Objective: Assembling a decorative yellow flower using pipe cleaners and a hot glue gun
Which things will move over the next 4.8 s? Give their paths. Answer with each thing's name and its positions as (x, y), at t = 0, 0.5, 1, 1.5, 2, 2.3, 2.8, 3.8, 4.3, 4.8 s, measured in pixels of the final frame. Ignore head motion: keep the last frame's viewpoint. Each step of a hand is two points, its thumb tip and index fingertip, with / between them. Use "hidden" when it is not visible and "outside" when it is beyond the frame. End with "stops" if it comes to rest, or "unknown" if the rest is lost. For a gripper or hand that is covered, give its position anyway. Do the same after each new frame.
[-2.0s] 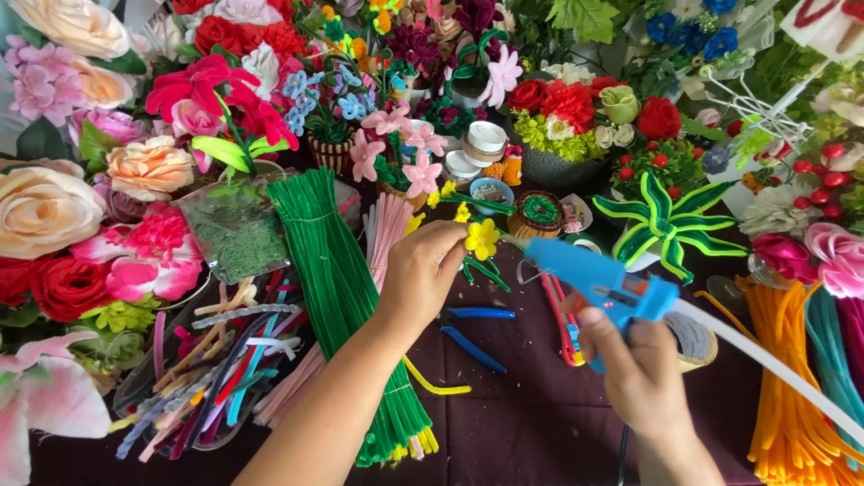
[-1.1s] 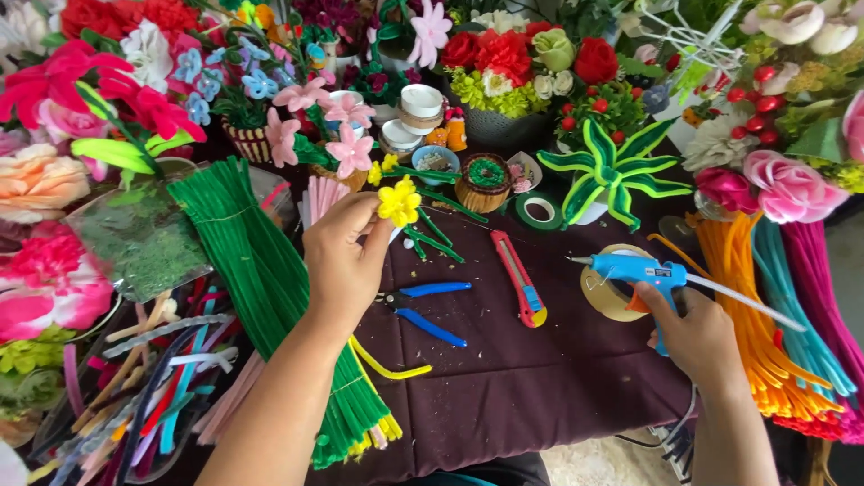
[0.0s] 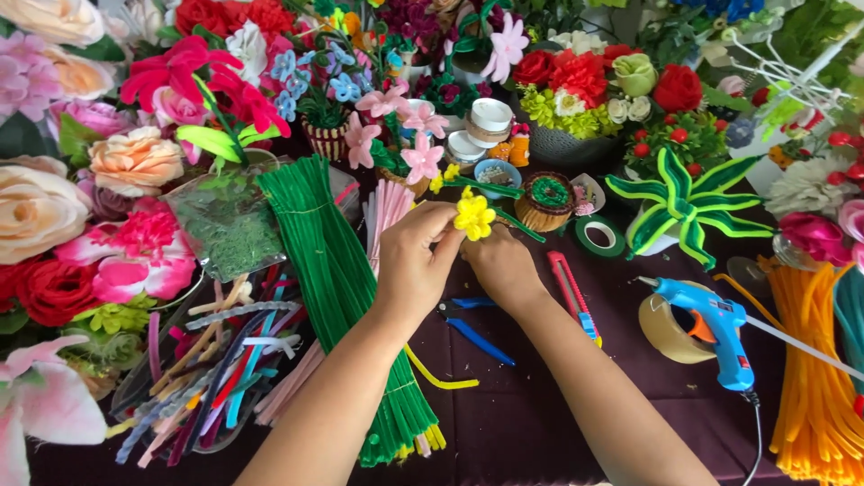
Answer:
yellow pipe cleaner flower: (474, 217) (475, 222) (477, 230) (479, 233) (484, 237) (486, 240) (484, 240) (483, 235) (490, 224) (465, 218)
left hand: (463, 223)/(466, 219) (463, 225)/(472, 221) (461, 230)/(470, 226) (465, 233)/(475, 230) (470, 239)/(482, 237) (473, 241)/(486, 238) (473, 242)/(484, 240) (464, 236)/(477, 231) (466, 221)/(471, 189) (464, 221)/(462, 204)
right hand: (464, 251)/(473, 252) (466, 250)/(482, 253) (515, 229)/(502, 234) (504, 232)/(492, 231) (506, 234)/(497, 238) (506, 236)/(490, 241) (509, 236)/(499, 238) (522, 218)/(511, 211) (504, 227)/(510, 205) (496, 239)/(494, 234)

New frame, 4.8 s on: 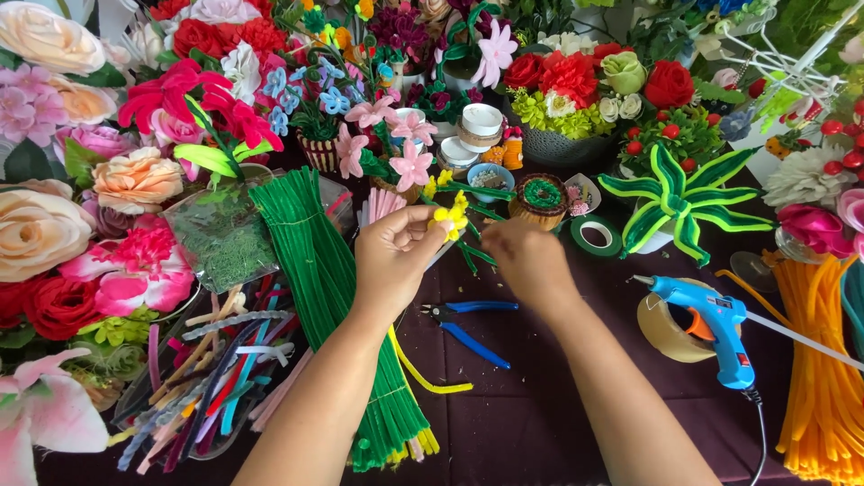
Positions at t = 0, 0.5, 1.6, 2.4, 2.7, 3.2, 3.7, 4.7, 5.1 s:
yellow pipe cleaner flower: (450, 221) (455, 243) (460, 242) (463, 232) (465, 233) (466, 234) (470, 243) (458, 227) (460, 230)
short white glue stick: hidden (469, 215) (474, 270) stops
left hand: (448, 224)/(446, 208) (450, 241)/(449, 220) (456, 243)/(463, 239) (466, 242)/(468, 216) (465, 241)/(466, 221) (464, 242)/(466, 224) (470, 250)/(472, 233) (456, 234)/(458, 216) (463, 237)/(463, 219)
right hand: (488, 241)/(486, 236) (491, 228)/(496, 224) (481, 228)/(475, 223) (479, 226)/(479, 231) (484, 226)/(477, 236) (480, 228)/(475, 241) (479, 230)/(487, 240) (476, 237)/(469, 238) (477, 231)/(468, 241)

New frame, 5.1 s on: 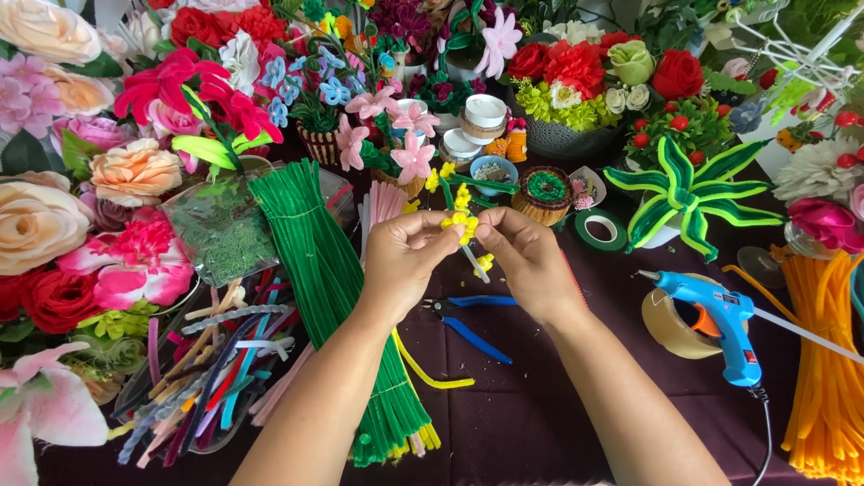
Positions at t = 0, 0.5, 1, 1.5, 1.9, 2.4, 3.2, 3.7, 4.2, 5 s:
yellow pipe cleaner flower: (462, 225) (455, 214) (463, 226) (465, 225) (461, 220) (467, 228) (469, 227) (467, 224) (482, 212) (468, 220)
left hand: (465, 232)/(465, 214) (459, 219)/(457, 204) (468, 231)/(464, 213) (469, 230)/(464, 212) (469, 222)/(463, 192) (472, 238)/(469, 216) (472, 233)/(471, 215) (470, 230)/(467, 214) (473, 248)/(468, 214) (462, 229)/(460, 229)

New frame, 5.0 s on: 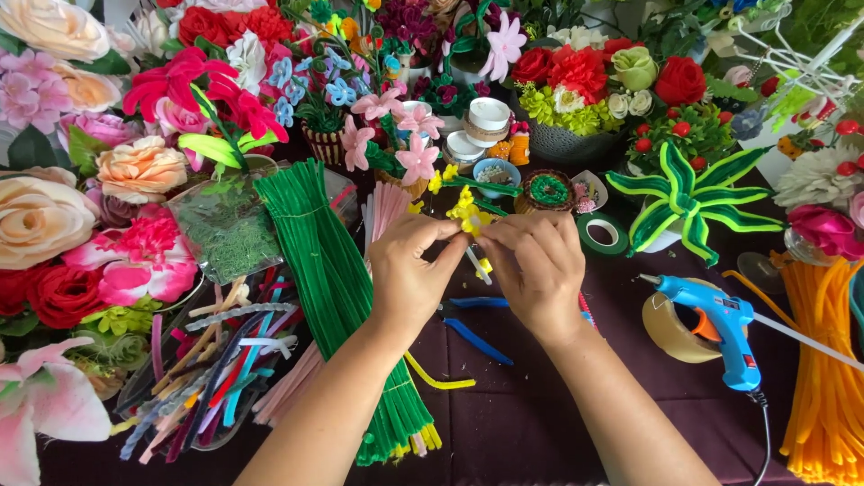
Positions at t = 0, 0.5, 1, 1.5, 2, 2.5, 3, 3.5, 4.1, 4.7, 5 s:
yellow pipe cleaner flower: (473, 221) (477, 222) (478, 229) (421, 190) (415, 186) (432, 194) (439, 235) hidden hidden hidden hidden
left hand: (466, 231)/(464, 230) (470, 232)/(461, 227) (466, 230)/(463, 230) (435, 198)/(430, 194) (430, 196)/(424, 191) (452, 208)/(445, 196) (435, 203)/(434, 177) (460, 222)/(459, 201) (460, 223)/(458, 205) (466, 228)/(461, 209) (467, 228)/(461, 212)
right hand: (481, 233)/(485, 225) (485, 229)/(496, 220) (466, 257)/(499, 202) (501, 227)/(498, 220) (470, 231)/(471, 228) (478, 215)/(479, 209) (484, 213)/(487, 212) (475, 204)/(472, 203) (468, 209)/(466, 218) (475, 209)/(473, 219) (469, 215)/(466, 222)

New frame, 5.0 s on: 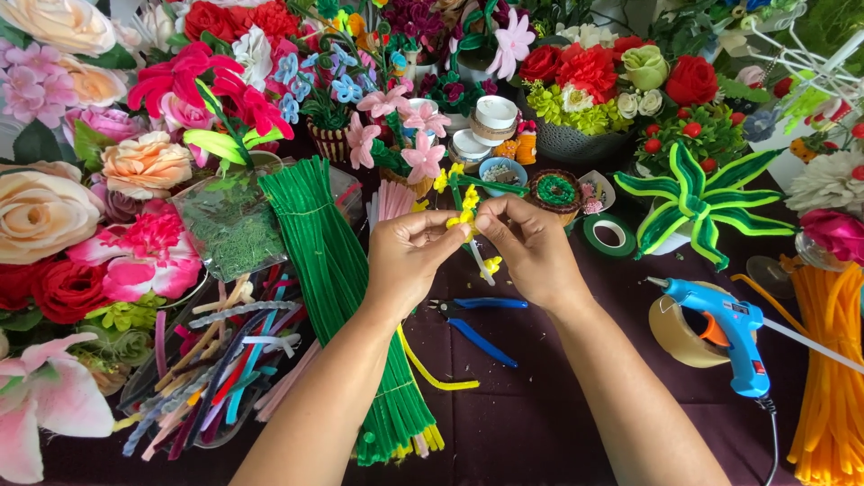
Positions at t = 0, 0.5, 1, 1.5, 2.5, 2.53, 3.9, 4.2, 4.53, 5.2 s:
left hand: (472, 228)/(467, 212) (467, 218)/(464, 200) (468, 223)/(462, 204) (463, 214)/(461, 194) (471, 225)/(469, 209) (471, 225)/(469, 209) (473, 228)/(468, 208) (465, 216)/(459, 198) (473, 229)/(467, 210) (473, 224)/(467, 201)

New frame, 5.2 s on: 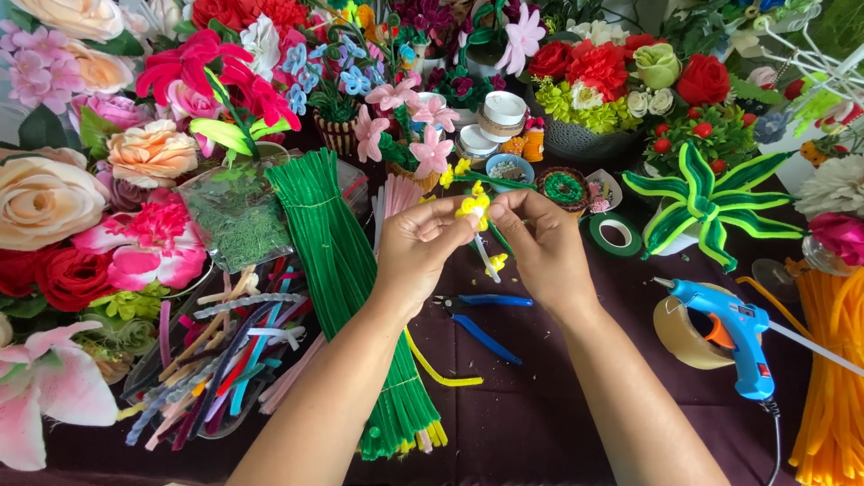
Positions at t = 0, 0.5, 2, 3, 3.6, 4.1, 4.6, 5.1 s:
yellow pipe cleaner flower: (474, 209) (471, 201) (473, 211) (447, 193) (447, 191) (462, 220) (452, 235) hidden
yellow pipe cleaner flower: (477, 194) (477, 194) (477, 194) (477, 194) (473, 209) (503, 208) (489, 209) (467, 215)
left hand: (482, 221)/(476, 197) (472, 213)/(470, 194) (468, 213)/(471, 201) (455, 214)/(453, 209) (453, 214)/(452, 208) (472, 224)/(466, 215) (435, 216)/(447, 178) (474, 218)/(471, 200)
right hand: (494, 205)/(492, 214) (470, 210)/(469, 216) (491, 215)/(484, 189) (491, 229)/(489, 224) (492, 227)/(494, 223) (499, 206)/(498, 205) (507, 207)/(503, 199) (489, 208)/(486, 199)

